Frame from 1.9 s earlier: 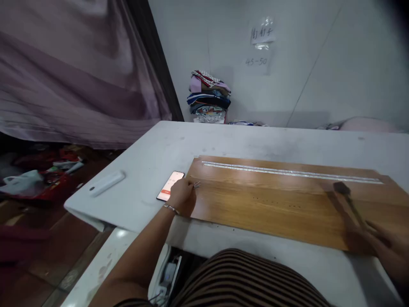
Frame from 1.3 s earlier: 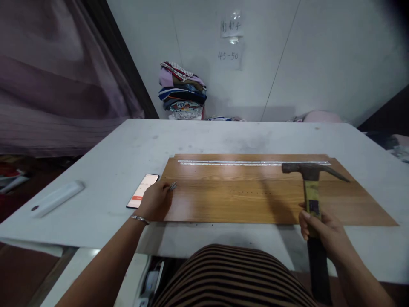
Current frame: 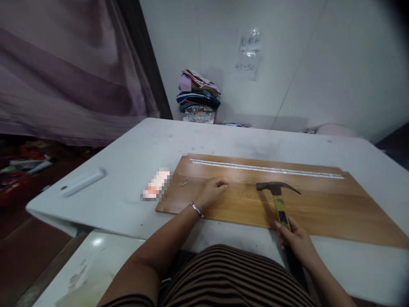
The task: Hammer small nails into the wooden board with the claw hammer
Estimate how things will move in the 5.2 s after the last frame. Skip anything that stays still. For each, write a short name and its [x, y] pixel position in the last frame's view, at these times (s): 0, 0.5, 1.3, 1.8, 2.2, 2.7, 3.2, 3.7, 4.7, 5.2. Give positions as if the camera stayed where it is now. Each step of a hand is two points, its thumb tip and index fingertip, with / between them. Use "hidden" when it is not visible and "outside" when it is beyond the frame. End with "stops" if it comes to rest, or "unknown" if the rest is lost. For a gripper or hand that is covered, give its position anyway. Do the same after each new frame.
claw hammer with yellow and black handle: [282, 217] [273, 217] [267, 209] [266, 208] [264, 209] stops
small metal nail: [228, 185] [239, 189] stops
left hand: [225, 186]/[226, 188] [236, 189]/[238, 192] [236, 190]/[239, 192] [237, 190]/[239, 193] stops
right hand: [273, 222]/[279, 229] [270, 227]/[270, 228] [266, 218]/[263, 215] [266, 218]/[262, 215] [265, 218]/[259, 208] [265, 218]/[258, 206] stops

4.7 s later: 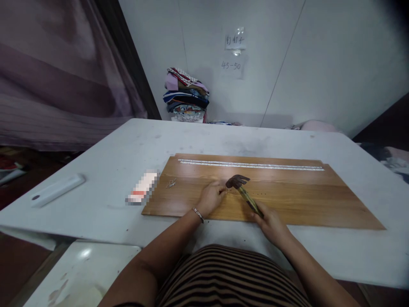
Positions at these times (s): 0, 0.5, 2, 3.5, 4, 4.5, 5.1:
left hand: [225, 191]/[227, 192] [226, 191]/[228, 191] [226, 191]/[229, 191] [215, 196]/[216, 200] stops

